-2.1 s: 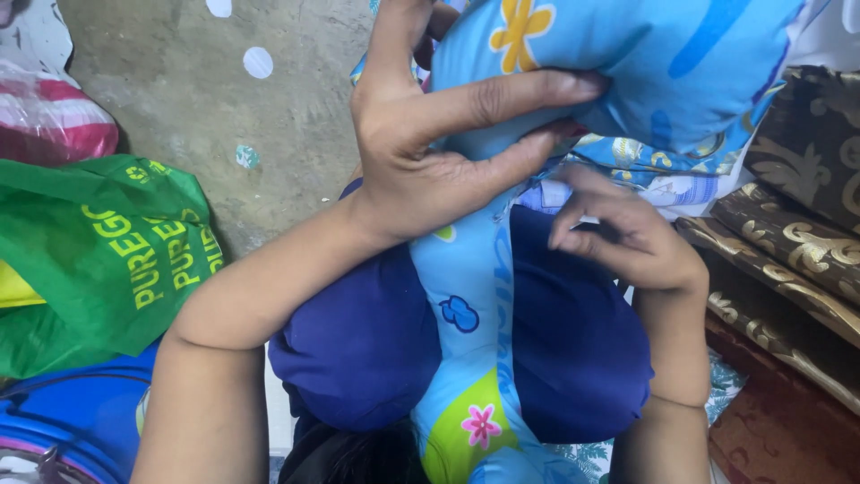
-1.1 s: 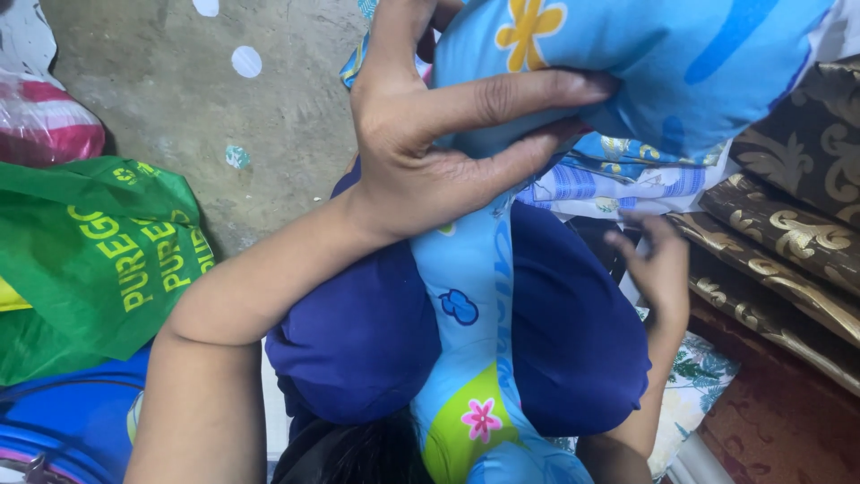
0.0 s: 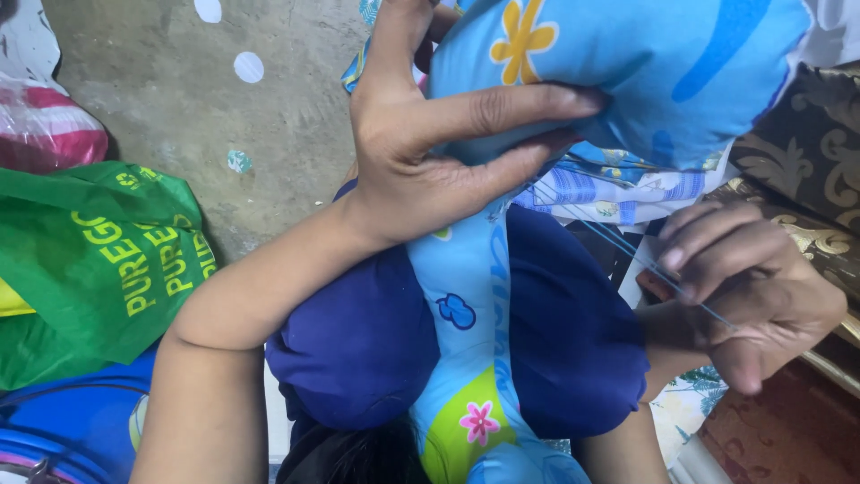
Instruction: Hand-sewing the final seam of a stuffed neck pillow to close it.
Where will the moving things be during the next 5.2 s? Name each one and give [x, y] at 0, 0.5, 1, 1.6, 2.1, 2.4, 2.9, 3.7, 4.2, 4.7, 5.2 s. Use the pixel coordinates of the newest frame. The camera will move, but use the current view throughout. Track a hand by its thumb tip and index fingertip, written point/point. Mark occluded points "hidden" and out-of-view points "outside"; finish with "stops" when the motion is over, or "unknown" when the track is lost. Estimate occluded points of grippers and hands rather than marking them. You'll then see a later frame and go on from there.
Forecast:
sewing needle with blue thread: [712, 313] [706, 237] [655, 257] [665, 253] [766, 271] [770, 267] [774, 261] hidden hidden [676, 315] [611, 276]
left hand: [567, 143]/[568, 102] [607, 179]/[605, 181] [622, 271]/[671, 232] [628, 227]/[628, 225] [589, 128]/[595, 120] outside [607, 202]/[673, 179] [571, 285]/[614, 140] [539, 276]/[605, 127] [557, 296]/[584, 120] [542, 225]/[591, 125]
right hand: [757, 379]/[709, 327] [753, 263]/[723, 255] [677, 277]/[668, 269] [701, 276]/[688, 280] [811, 273]/[767, 293] [852, 263]/[800, 275] outside/[833, 320] [771, 328]/[749, 331] [571, 206]/[597, 166] [775, 378]/[741, 379] [630, 258]/[621, 268]

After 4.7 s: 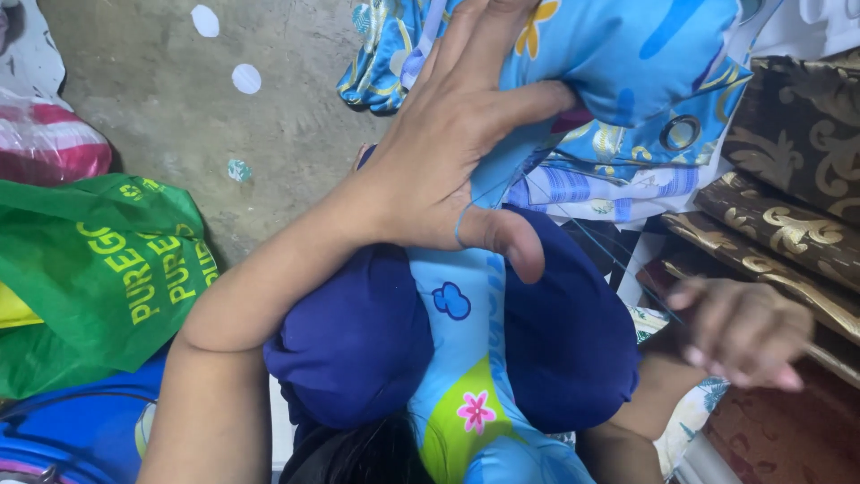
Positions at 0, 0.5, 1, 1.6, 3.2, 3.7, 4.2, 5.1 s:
blue floral stuffed neck pillow: [461, 253] [461, 249] [465, 248] [464, 240] [467, 250] [467, 249] [462, 251] [493, 258]
sewing needle with blue thread: [672, 312] [608, 276] hidden hidden hidden hidden hidden [606, 208]
left hand: [549, 291]/[571, 119] [535, 224]/[579, 124] [521, 172]/[586, 119] [562, 131]/[553, 110] [547, 122]/[555, 90] [510, 173]/[559, 76] [505, 180]/[564, 83] [607, 243]/[633, 104]
right hand: [770, 371]/[737, 374] [627, 258]/[618, 267] [596, 253]/[591, 260] [581, 268]/[576, 274] unknown

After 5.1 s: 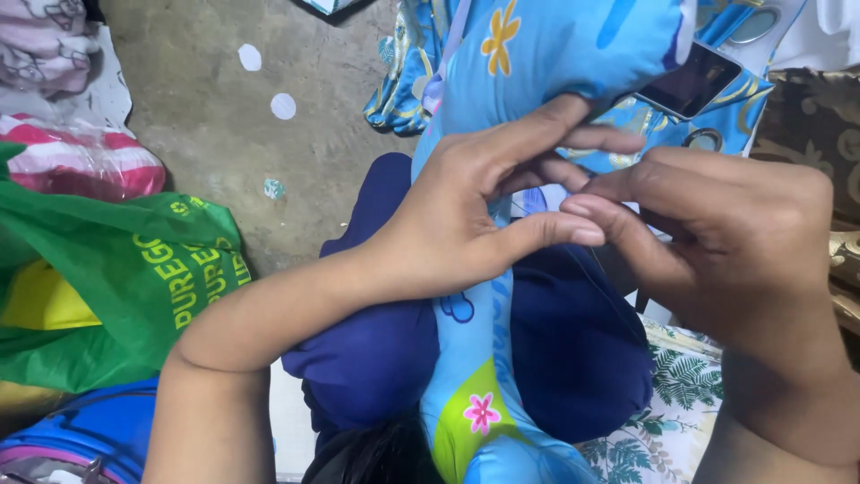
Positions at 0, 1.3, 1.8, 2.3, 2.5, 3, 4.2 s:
blue floral stuffed neck pillow: [472, 245] [462, 244] [459, 248] [456, 247] stops
sewing needle with blue thread: [580, 196] hidden [590, 172] [548, 184] [535, 175] [519, 167] [508, 175]
left hand: [580, 229]/[595, 95] [493, 142]/[517, 90] [490, 193]/[534, 87] [496, 187]/[543, 95] [496, 189]/[546, 96] [499, 183]/[551, 93] [498, 185]/[557, 96]
right hand: [593, 198]/[596, 194] [651, 236]/[673, 221] [605, 177]/[633, 164] [576, 183]/[566, 178] [546, 173]/[551, 170] [538, 168]/[552, 160] [521, 168]/[556, 169]

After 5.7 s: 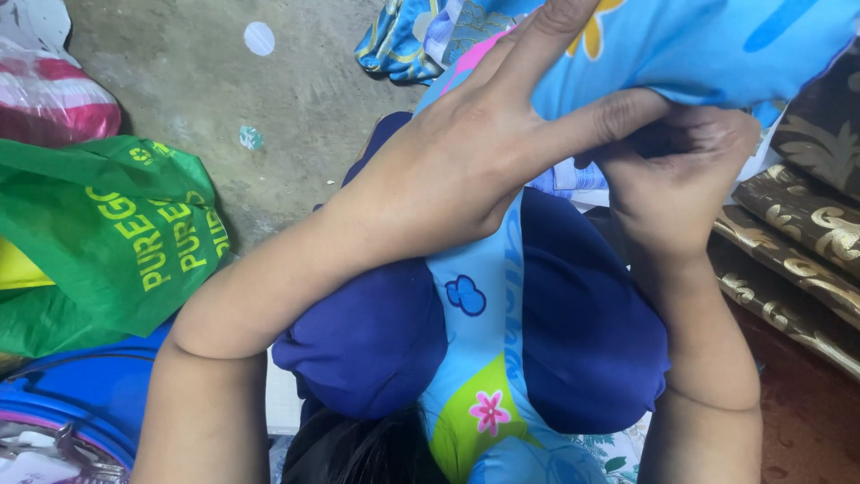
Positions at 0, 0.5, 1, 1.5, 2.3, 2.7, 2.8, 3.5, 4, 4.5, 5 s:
blue floral stuffed neck pillow: [480, 247] [481, 248] [482, 248] [479, 250] [482, 251] [484, 253] [484, 257] [500, 255] [501, 254] [500, 254] [496, 267]
sewing needle with blue thread: hidden hidden hidden hidden [552, 186] [556, 196] [572, 189] [625, 218] [555, 193] [570, 181] [632, 202]
left hand: [547, 141]/[657, 94] [554, 145]/[662, 100] [556, 149]/[652, 111] [528, 158]/[651, 94] [553, 182]/[646, 104] [526, 176]/[640, 114] [520, 187]/[639, 112] [535, 185]/[652, 109] [559, 184]/[629, 109] [549, 179]/[627, 113] [529, 196]/[637, 122]
right hand: [593, 128]/[601, 125] [589, 128]/[631, 90] [582, 139]/[626, 95] [564, 157]/[580, 141] [567, 182]/[547, 190] [569, 204]/[576, 207] [593, 191]/[600, 192] [642, 233]/[656, 236] [560, 198]/[583, 180] [581, 187]/[591, 185] [636, 205]/[642, 206]

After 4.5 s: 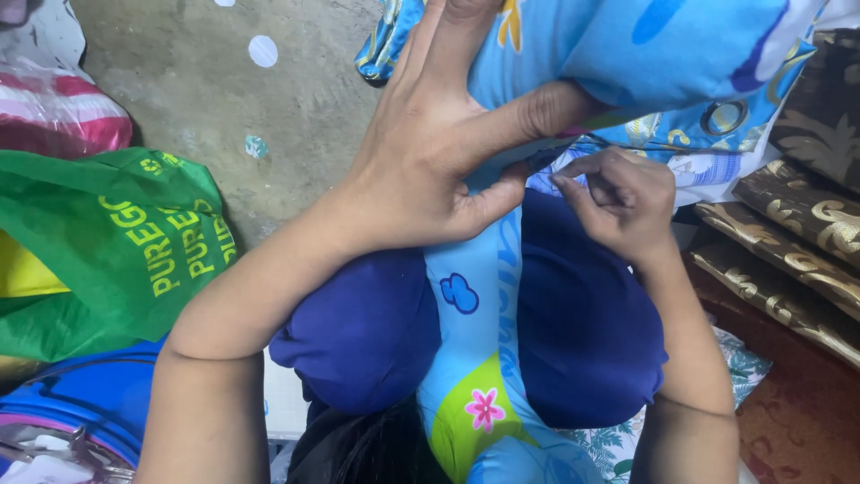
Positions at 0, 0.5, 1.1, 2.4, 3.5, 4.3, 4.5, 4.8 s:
blue floral stuffed neck pillow: [474, 245] [469, 257] [472, 261] [461, 252] stops
sewing needle with blue thread: [551, 173] [624, 194] hidden [550, 163] [541, 183] [535, 183] [535, 181] [532, 166]
left hand: [520, 170]/[585, 100] [500, 186]/[594, 107] [501, 192]/[602, 108] [499, 180]/[594, 94] [506, 174]/[596, 88] [505, 169]/[599, 91] [497, 173]/[598, 92] [488, 169]/[597, 91]
right hand: [562, 179]/[571, 177] [628, 197]/[634, 198] [627, 234]/[639, 221] [569, 146]/[588, 168] [549, 160]/[597, 162] [549, 160]/[594, 160] [546, 160]/[593, 162] [537, 161]/[586, 148]

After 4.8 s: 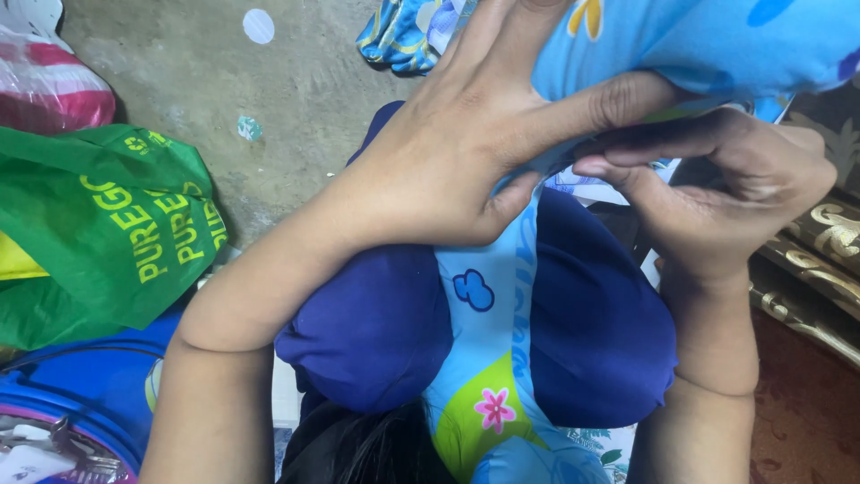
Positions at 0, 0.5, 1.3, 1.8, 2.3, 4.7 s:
blue floral stuffed neck pillow: [486, 249] [484, 243] [488, 238] [492, 239] [491, 238] [505, 245]
sewing needle with blue thread: [567, 161] hidden hidden [540, 192] [626, 194] [841, 309]
left hand: [523, 162]/[660, 86] [513, 149]/[662, 87] [554, 150]/[661, 102] [555, 174]/[651, 98] [537, 174]/[637, 96] [538, 179]/[646, 95]
right hand: [574, 156]/[627, 145] [577, 145]/[632, 140] [580, 142]/[603, 114] [555, 180]/[601, 178] [651, 199]/[663, 204] outside/[846, 328]

